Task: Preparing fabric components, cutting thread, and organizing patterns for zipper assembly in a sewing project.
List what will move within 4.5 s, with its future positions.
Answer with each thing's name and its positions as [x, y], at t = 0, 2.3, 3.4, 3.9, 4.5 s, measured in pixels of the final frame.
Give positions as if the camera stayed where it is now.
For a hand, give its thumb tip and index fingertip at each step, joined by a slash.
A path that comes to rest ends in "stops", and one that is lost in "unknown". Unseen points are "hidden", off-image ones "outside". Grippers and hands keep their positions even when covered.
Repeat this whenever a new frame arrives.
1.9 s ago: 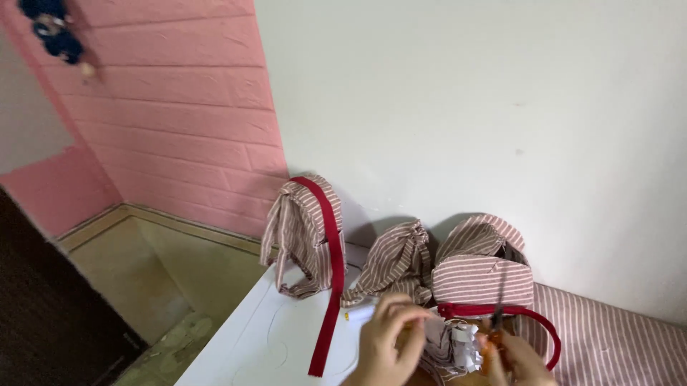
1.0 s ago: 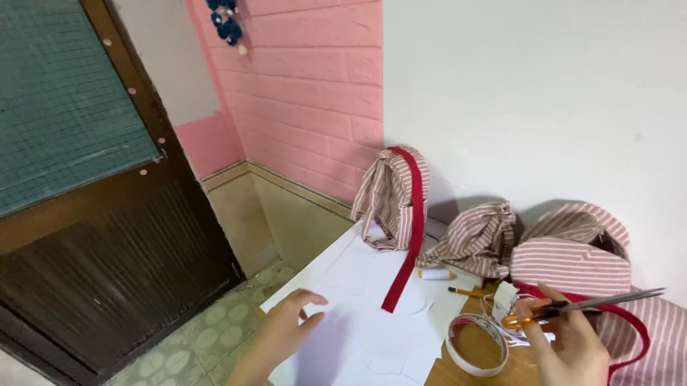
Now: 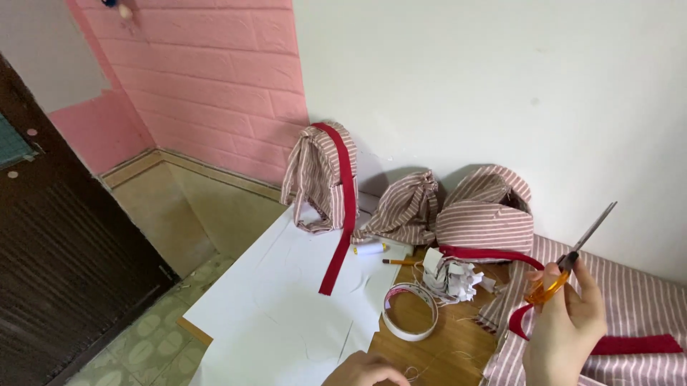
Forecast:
orange-handled scissors: [567, 263] hidden hidden [327, 273] [327, 273]
length of white thread: hidden [435, 261] [480, 267] [487, 266] [456, 277]
left hand: outside/[408, 385] [410, 243]/[412, 235] [403, 249]/[410, 235] [350, 206]/[355, 199] [344, 203]/[344, 198]
right hand: [555, 267]/[580, 261] [449, 274]/[445, 269] [580, 288]/[573, 280] outside outside

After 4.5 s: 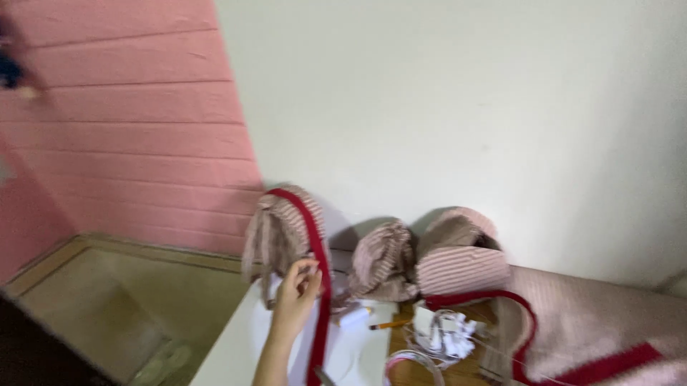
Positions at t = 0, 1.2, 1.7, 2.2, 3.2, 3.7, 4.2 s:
length of white thread: [451, 332] [559, 231] [631, 225] [398, 304] [367, 286] [344, 305] [441, 370]
left hand: [319, 274]/[318, 268] [395, 308]/[403, 329] [367, 287]/[378, 302] [376, 288]/[380, 307] [303, 272]/[309, 271] [286, 266]/[287, 280] [373, 301]/[381, 306]
right hand: outside/[679, 320] outside unknown

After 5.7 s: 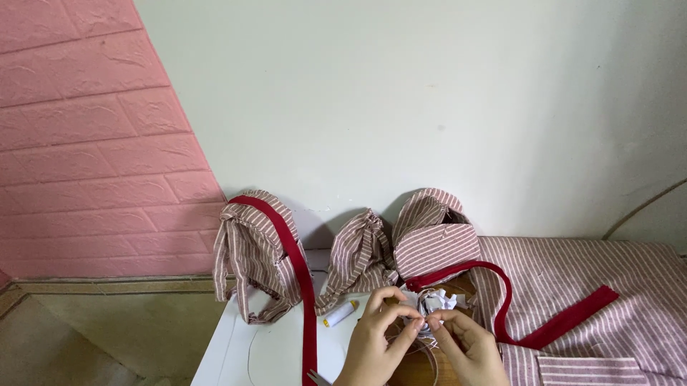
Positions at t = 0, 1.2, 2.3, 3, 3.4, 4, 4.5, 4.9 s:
left hand: [420, 322]/[418, 318] [408, 314]/[405, 307] [421, 325]/[419, 318] [423, 327]/[420, 323] [419, 326]/[417, 320] [420, 323]/[418, 317] [422, 323]/[421, 316] [422, 327]/[422, 320]

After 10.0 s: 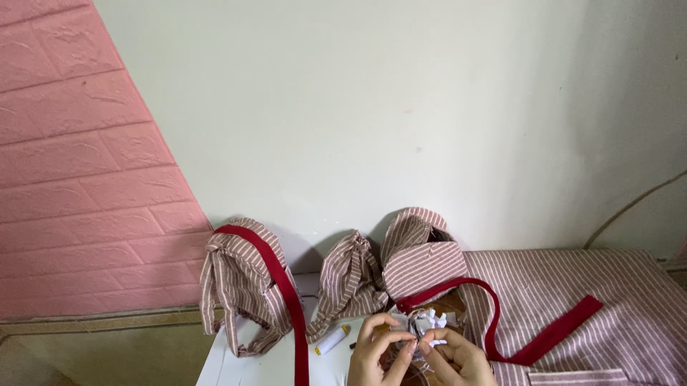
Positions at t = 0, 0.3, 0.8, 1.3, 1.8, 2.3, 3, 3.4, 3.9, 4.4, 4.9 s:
left hand: [412, 341]/[415, 338] [411, 339]/[410, 343] [409, 343]/[408, 346] [418, 349]/[418, 341] [415, 350]/[413, 345] [413, 351]/[414, 345] [416, 353]/[413, 351] [417, 353]/[415, 351] [416, 354]/[419, 349] [415, 353]/[417, 354] [409, 345]/[412, 348]
right hand: [420, 345]/[417, 345] [418, 344]/[417, 345] [426, 342]/[423, 344] [424, 347]/[420, 343] [421, 348]/[421, 348] [423, 353]/[416, 346] [422, 355]/[413, 349] [423, 358]/[415, 349] [422, 362]/[417, 352] [424, 356]/[417, 351] [423, 356]/[414, 345]

